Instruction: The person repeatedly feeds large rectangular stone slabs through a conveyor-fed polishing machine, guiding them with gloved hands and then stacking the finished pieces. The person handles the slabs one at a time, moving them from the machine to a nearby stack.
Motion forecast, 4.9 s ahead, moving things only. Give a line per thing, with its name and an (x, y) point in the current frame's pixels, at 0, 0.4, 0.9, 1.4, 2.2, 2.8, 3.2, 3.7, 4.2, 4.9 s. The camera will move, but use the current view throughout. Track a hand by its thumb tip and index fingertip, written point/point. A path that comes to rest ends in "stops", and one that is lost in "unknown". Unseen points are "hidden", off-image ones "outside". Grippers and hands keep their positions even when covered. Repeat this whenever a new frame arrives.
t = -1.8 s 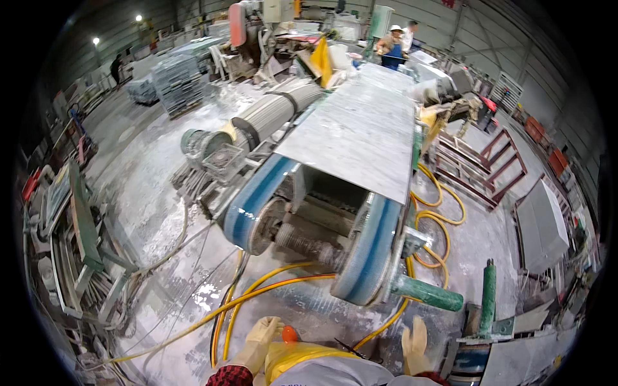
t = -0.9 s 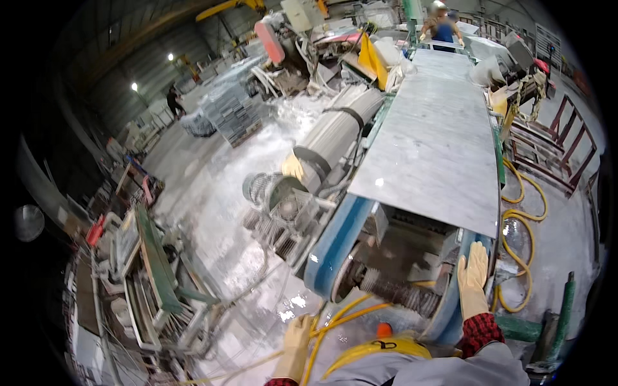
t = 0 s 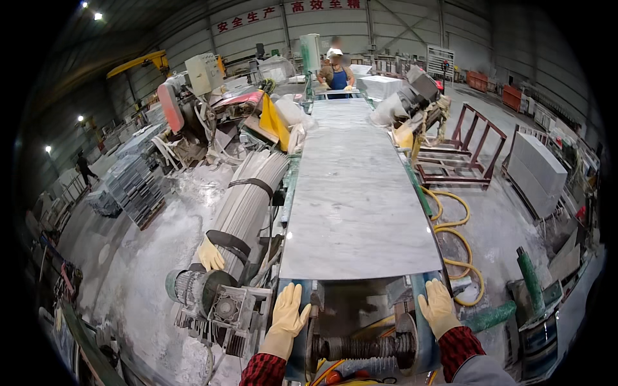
left hand: (310, 306)/(298, 286) (312, 308)/(302, 292) (312, 308)/(302, 292) (309, 312)/(300, 296) (309, 314)/(301, 298) (309, 315)/(300, 299) (309, 317)/(300, 301) (309, 319)/(300, 302) (308, 321)/(299, 305) (302, 324)/(296, 308)
right hand: (422, 299)/(429, 284) (431, 300)/(433, 284) (430, 298)/(432, 284) (429, 301)/(430, 287) (428, 302)/(431, 288) (429, 302)/(432, 290) (429, 304)/(432, 290) (429, 306)/(432, 292) (428, 307)/(431, 294) (422, 312)/(427, 300)

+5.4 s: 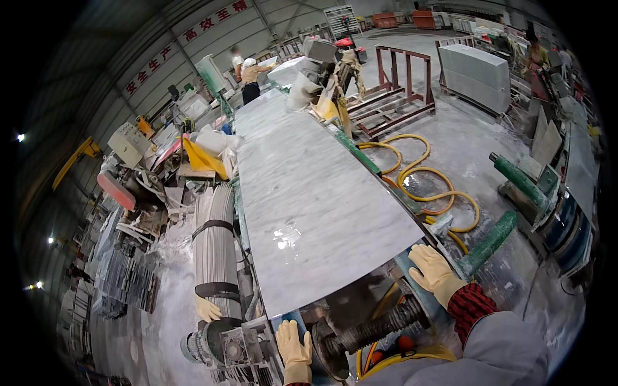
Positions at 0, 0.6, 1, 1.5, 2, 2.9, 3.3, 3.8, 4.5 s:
left hand: (308, 334)/(292, 322) (307, 336)/(292, 324) (307, 337)/(293, 325) (309, 339)/(294, 327) (309, 340)/(295, 329) (308, 342)/(297, 332) (309, 343)/(297, 334) (309, 346)/(298, 336) (310, 349)/(297, 337)
right hand: (412, 270)/(413, 256) (413, 272)/(413, 258) (414, 273)/(414, 258) (415, 274)/(416, 259) (416, 274)/(416, 260) (420, 274)/(418, 262) (420, 275)/(418, 263) (422, 277)/(420, 266) (424, 280)/(421, 268)

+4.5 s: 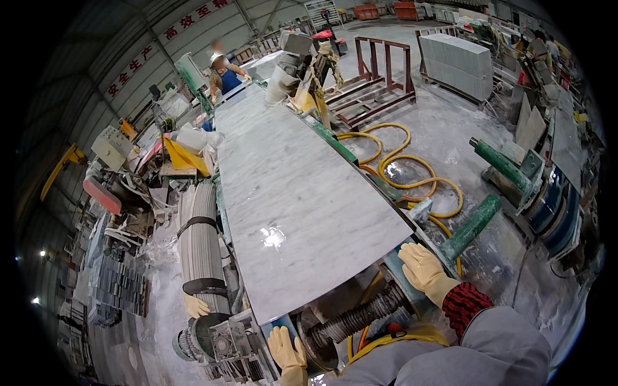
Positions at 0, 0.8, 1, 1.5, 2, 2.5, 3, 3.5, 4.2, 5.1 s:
left hand: (298, 339)/(284, 328) (298, 342)/(284, 331) (298, 343)/(284, 331) (300, 344)/(285, 333) (287, 334)/(276, 326) (275, 321)/(263, 310) stops
right hand: (405, 266)/(402, 254) (407, 269)/(404, 256) (407, 269)/(404, 256) (409, 270)/(406, 259) (405, 262)/(403, 249) (397, 256)/(395, 241) (400, 255)/(397, 241) (401, 257)/(398, 243) (400, 255)/(400, 238) (408, 267)/(409, 246)

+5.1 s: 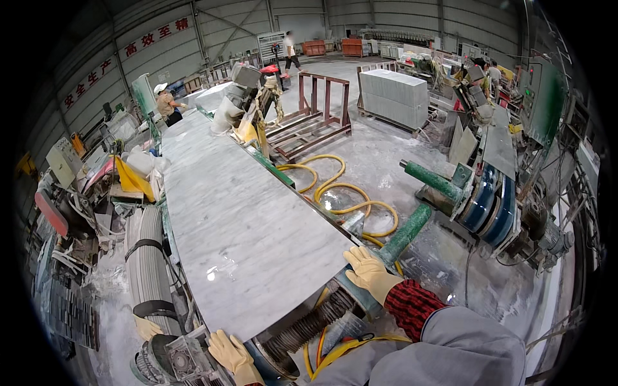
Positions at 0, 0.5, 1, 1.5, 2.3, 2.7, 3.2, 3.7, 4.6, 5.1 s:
rectangular white-grey marble slab: (271, 270) (271, 270) (271, 270) (271, 270) (280, 281) (283, 280) (315, 327) (329, 319) (459, 200) (475, 244)
left hand: (231, 338)/(218, 332) (232, 339)/(220, 333) (231, 342)/(220, 335) (229, 346)/(220, 338) outside/(251, 382) outside/(251, 383) (288, 327)/(276, 306) (282, 323)/(266, 317) (425, 218)/(420, 230) (450, 234)/(444, 245)
right hand: (350, 273)/(348, 254) (351, 274)/(350, 255) (352, 275)/(351, 256) (352, 277)/(352, 259) (299, 310)/(298, 313) (306, 301)/(305, 301) (355, 349)/(349, 360) (350, 375)/(335, 373) (491, 221)/(486, 223) (493, 251)/(490, 258)

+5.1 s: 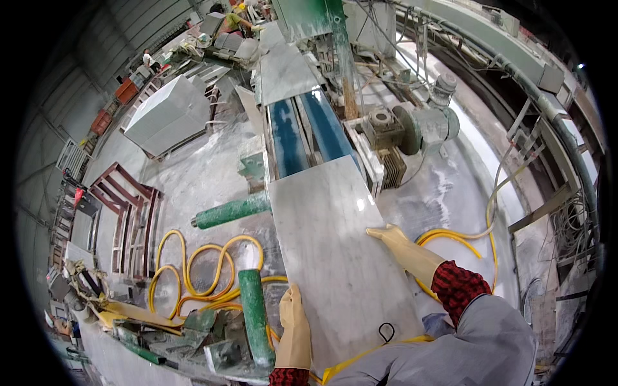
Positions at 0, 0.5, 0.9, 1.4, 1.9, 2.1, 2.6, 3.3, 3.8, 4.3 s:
rectangular white-grey marble slab: (333, 256) (317, 209) (310, 170) (306, 135) (304, 131) (302, 126) (300, 124) (286, 113) (269, 100) (268, 100)
left hand: (292, 284)/(300, 288) (291, 240)/(296, 247) (297, 262)/(306, 270) (287, 223)/(296, 225) (295, 222)/(307, 231) (295, 217)/(308, 227) (293, 206)/(309, 217) (300, 203)/(312, 215) (277, 228)/(290, 233) (286, 227)/(298, 233)
right hand: (366, 231)/(370, 230) (380, 212)/(367, 199) (388, 249)/(384, 254) (365, 211)/(363, 219) (354, 201)/(350, 220) (351, 191)/(346, 211) (352, 193)/(349, 210) (350, 185)/(353, 195) (294, 186)/(284, 175) (329, 175)/(320, 169)

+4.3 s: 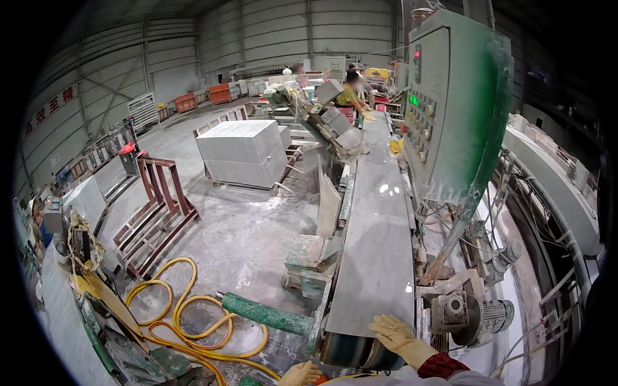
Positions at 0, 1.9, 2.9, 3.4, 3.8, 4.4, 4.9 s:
rectangular white-grey marble slab: (376, 270) (387, 277) (355, 307) stops
left hand: (311, 362)/(318, 368) outside unknown
right hand: (378, 335)/(373, 326) (378, 307)/(380, 295) (288, 383)/(286, 378) outside outside outside outside

